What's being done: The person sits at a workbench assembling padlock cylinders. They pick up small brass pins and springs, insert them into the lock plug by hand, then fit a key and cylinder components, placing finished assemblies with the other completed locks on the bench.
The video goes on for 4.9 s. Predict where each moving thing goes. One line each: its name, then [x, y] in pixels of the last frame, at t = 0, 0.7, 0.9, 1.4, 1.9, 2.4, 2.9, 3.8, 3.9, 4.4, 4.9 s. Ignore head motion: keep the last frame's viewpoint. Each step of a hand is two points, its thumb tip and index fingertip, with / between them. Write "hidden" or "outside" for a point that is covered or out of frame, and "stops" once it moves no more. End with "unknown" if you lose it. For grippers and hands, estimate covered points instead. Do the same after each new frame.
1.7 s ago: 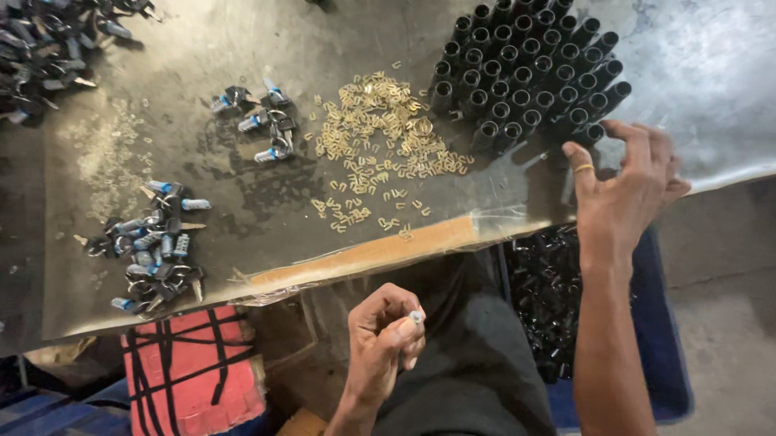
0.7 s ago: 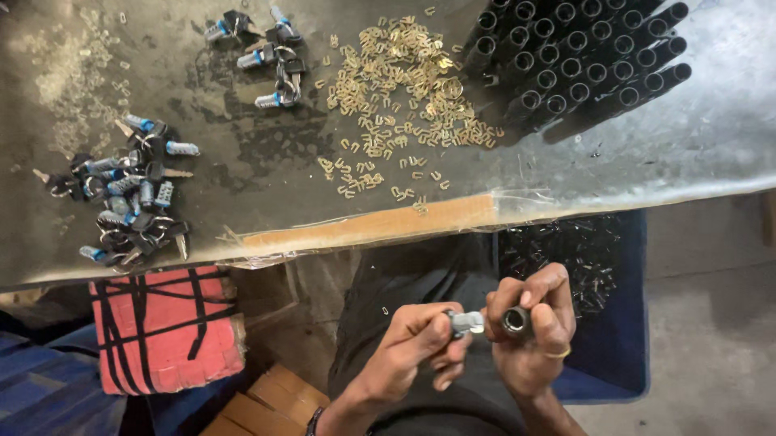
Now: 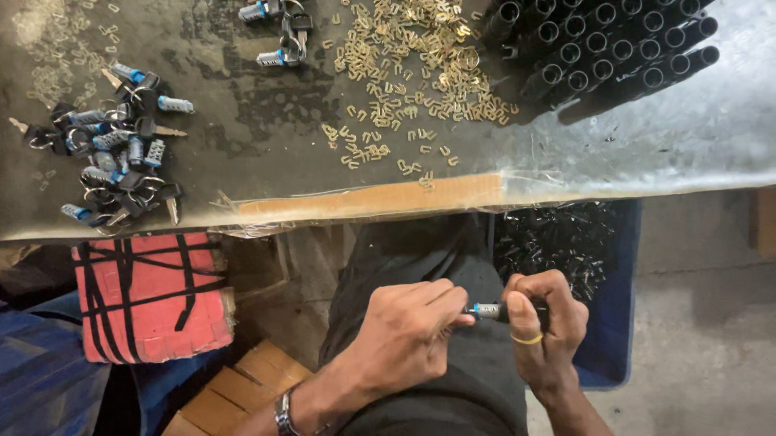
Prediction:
silver lock plug with blue collar and keys: [172, 105] [172, 105] [175, 93] [376, 191] [280, 160] [207, 130] [210, 139] [242, 156] [247, 156] [266, 159] [258, 152]
left hand: [461, 327]/[450, 322] [159, 107]/[162, 90] [180, 101]/[171, 88] [380, 193]/[370, 171] [269, 156]/[271, 148] [193, 125]/[196, 124] [197, 137]/[196, 133] [229, 156]/[234, 141] [229, 167]/[236, 141] [259, 187]/[254, 149] [273, 167]/[262, 152]
right hand: [500, 294]/[509, 296] [586, 272]/[592, 264] [551, 280]/[550, 269] [374, 217]/[387, 171] [326, 207]/[333, 154] [260, 172]/[248, 123] [252, 157]/[262, 123] [283, 162]/[277, 134] [290, 164]/[280, 135] [311, 166]/[273, 107] [307, 159]/[280, 69]

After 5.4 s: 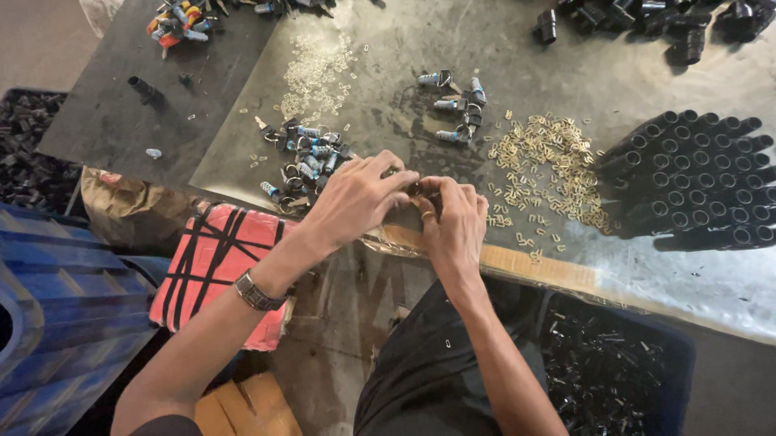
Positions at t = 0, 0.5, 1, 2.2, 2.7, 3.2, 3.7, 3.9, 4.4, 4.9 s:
silver lock plug with blue collar and keys: [409, 193] [407, 186] [400, 186] [404, 194] [394, 197] [409, 193] [382, 216] [513, 309] [546, 340] [541, 322]
silver lock plug with blue collar and keys: hidden hidden hidden [414, 183] [421, 184] [403, 193] [384, 202] stops
left hand: [402, 202]/[413, 176] [395, 197]/[412, 174] [391, 192]/[412, 175] [401, 188]/[404, 173] [405, 205]/[409, 177] [399, 217]/[410, 197] [364, 223]/[356, 199] [482, 312]/[476, 298] [521, 302]/[527, 285] [509, 289]/[517, 279]
right hand: [419, 199]/[424, 181] [419, 199]/[422, 179] [420, 199]/[423, 181] [425, 198]/[428, 189] [420, 197]/[426, 189] [418, 195]/[426, 189] [447, 225]/[441, 199] [509, 321]/[470, 285] [543, 346]/[531, 327] [530, 306]/[521, 290]

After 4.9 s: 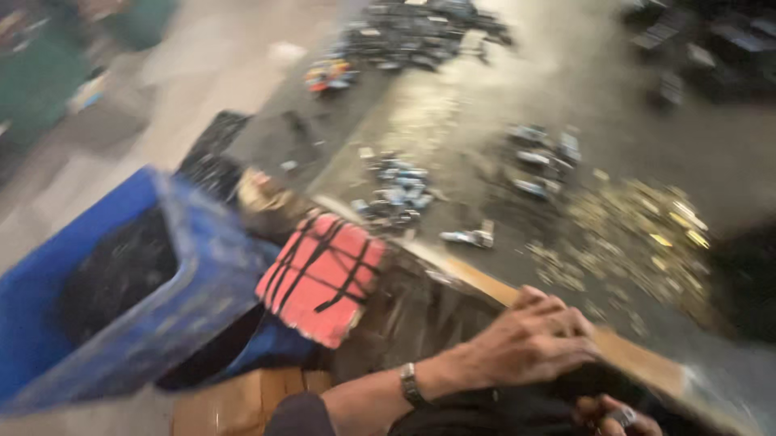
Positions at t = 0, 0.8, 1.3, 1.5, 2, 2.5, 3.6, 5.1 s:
silver lock plug with blue collar and keys: [622, 417] hidden hidden hidden [617, 422] [579, 425] outside [572, 429]
left hand: [581, 362]/[593, 354] [552, 345]/[552, 343] [572, 356]/[576, 351] [586, 367]/[591, 364] [574, 386]/[579, 378] [565, 413]/[571, 401] outside/[581, 434] [554, 411]/outside

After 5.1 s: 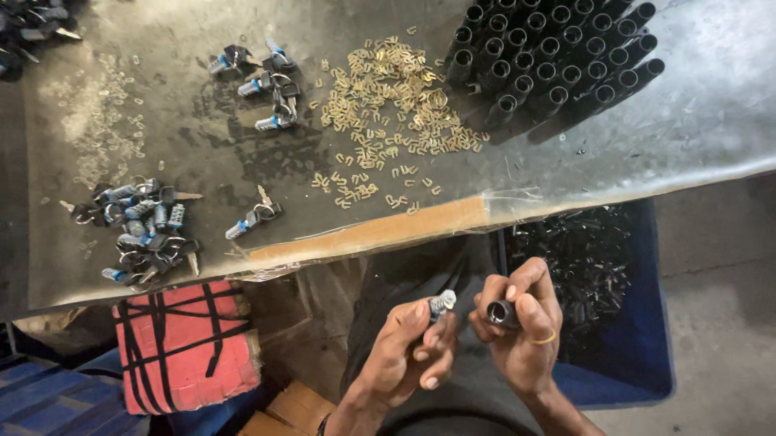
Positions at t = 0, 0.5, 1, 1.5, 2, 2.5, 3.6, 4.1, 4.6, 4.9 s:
silver lock plug with blue collar and keys: [440, 304] [480, 322] [505, 342] hidden hidden hidden hidden hidden hidden hidden
silver lock plug with blue collar and keys: [245, 224] [245, 224] [245, 224] [245, 222] [441, 294] [464, 281] [466, 304] [467, 295] [467, 301] [474, 320]
black tubular lock housing: [501, 314] [509, 322] [518, 339] hidden hidden hidden hidden hidden hidden hidden
left hand: [420, 304]/[434, 339] [466, 327]/[456, 344] [499, 354]/[490, 343] [255, 229]/[241, 208] [421, 271]/[407, 235] [394, 246]/[390, 237] [443, 302]/[440, 291] [450, 300]/[445, 289] [454, 303]/[449, 295] [469, 321]/[468, 303]
right hand: [529, 297]/[519, 295] [528, 303]/[524, 305] [509, 312]/[517, 330] [579, 276]/[583, 271] [428, 298]/[425, 292] [468, 290]/[450, 288] [459, 313]/[475, 305] [485, 298]/[466, 303] [481, 310]/[470, 311] [488, 320]/[481, 322]

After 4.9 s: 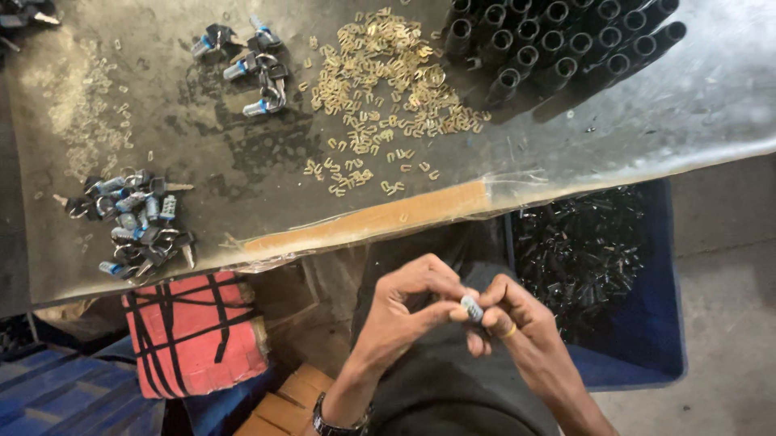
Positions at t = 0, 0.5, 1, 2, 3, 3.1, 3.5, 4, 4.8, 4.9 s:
silver lock plug with blue collar and keys: [472, 309] [452, 293] [451, 264] [487, 317] hidden hidden hidden hidden hidden hidden
black tubular lock housing: hidden hidden [605, 231] [522, 318] hidden hidden hidden hidden hidden hidden
silver lock plug with blue collar and keys: [258, 108] [258, 108] [258, 108] [258, 108] [255, 110] [266, 122] [425, 273] [477, 284] [473, 291] [472, 291]
left hand: [465, 311]/[465, 292] [452, 297]/[446, 294] [434, 273]/[463, 256] [470, 323]/[459, 336] [256, 122]/[243, 105] [264, 131]/[252, 119] [401, 255]/[387, 220] [402, 273]/[404, 262] [454, 295]/[446, 288] [455, 297]/[448, 289]
right hand: [486, 309]/[480, 310] [595, 91]/[637, 63] [605, 227]/[614, 205] [534, 314]/[537, 300] [584, 261]/[591, 251] [538, 270]/[545, 257] [423, 290]/[414, 268] [482, 294]/[457, 292] [493, 289]/[468, 314] [492, 291]/[468, 315]

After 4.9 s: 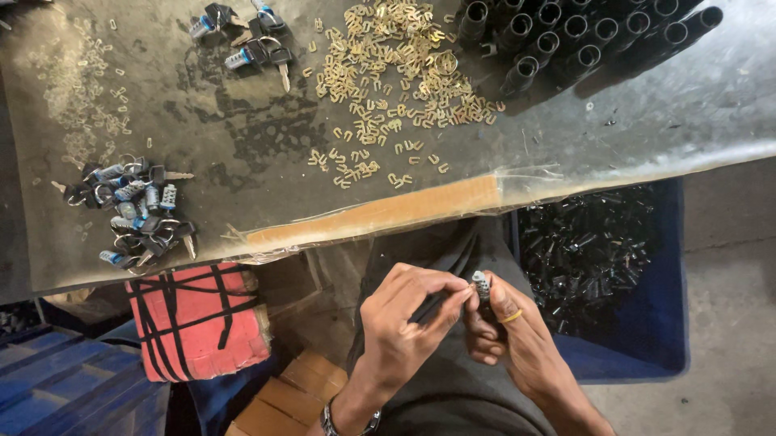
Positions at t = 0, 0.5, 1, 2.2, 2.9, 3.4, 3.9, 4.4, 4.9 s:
silver lock plug with blue collar and keys: [480, 285] [478, 289] [477, 290] [414, 264] [462, 295] [477, 312] hidden hidden hidden
black tubular lock housing: hidden hidden hidden [523, 264] [506, 295] [512, 312] hidden hidden hidden
silver lock plug with blue collar and keys: [240, 58] [240, 58] [240, 58] [240, 58] [240, 58] [240, 58] [240, 58] [254, 109] [431, 298]
left hand: [464, 292]/[456, 284] [466, 295]/[459, 287] [467, 300]/[460, 280] [394, 271]/[431, 252] [444, 299]/[448, 331] [460, 329]/[447, 327] [377, 248]/[379, 223] [255, 121]/[243, 112] [389, 242]/[371, 195]
right hand: [502, 285]/[475, 309] [496, 292]/[475, 315] [494, 298]/[476, 317] [519, 283]/[500, 254] [519, 297]/[508, 280] [501, 305]/[505, 302] [591, 274]/[599, 270] [448, 275]/[446, 254] [435, 298]/[421, 301]

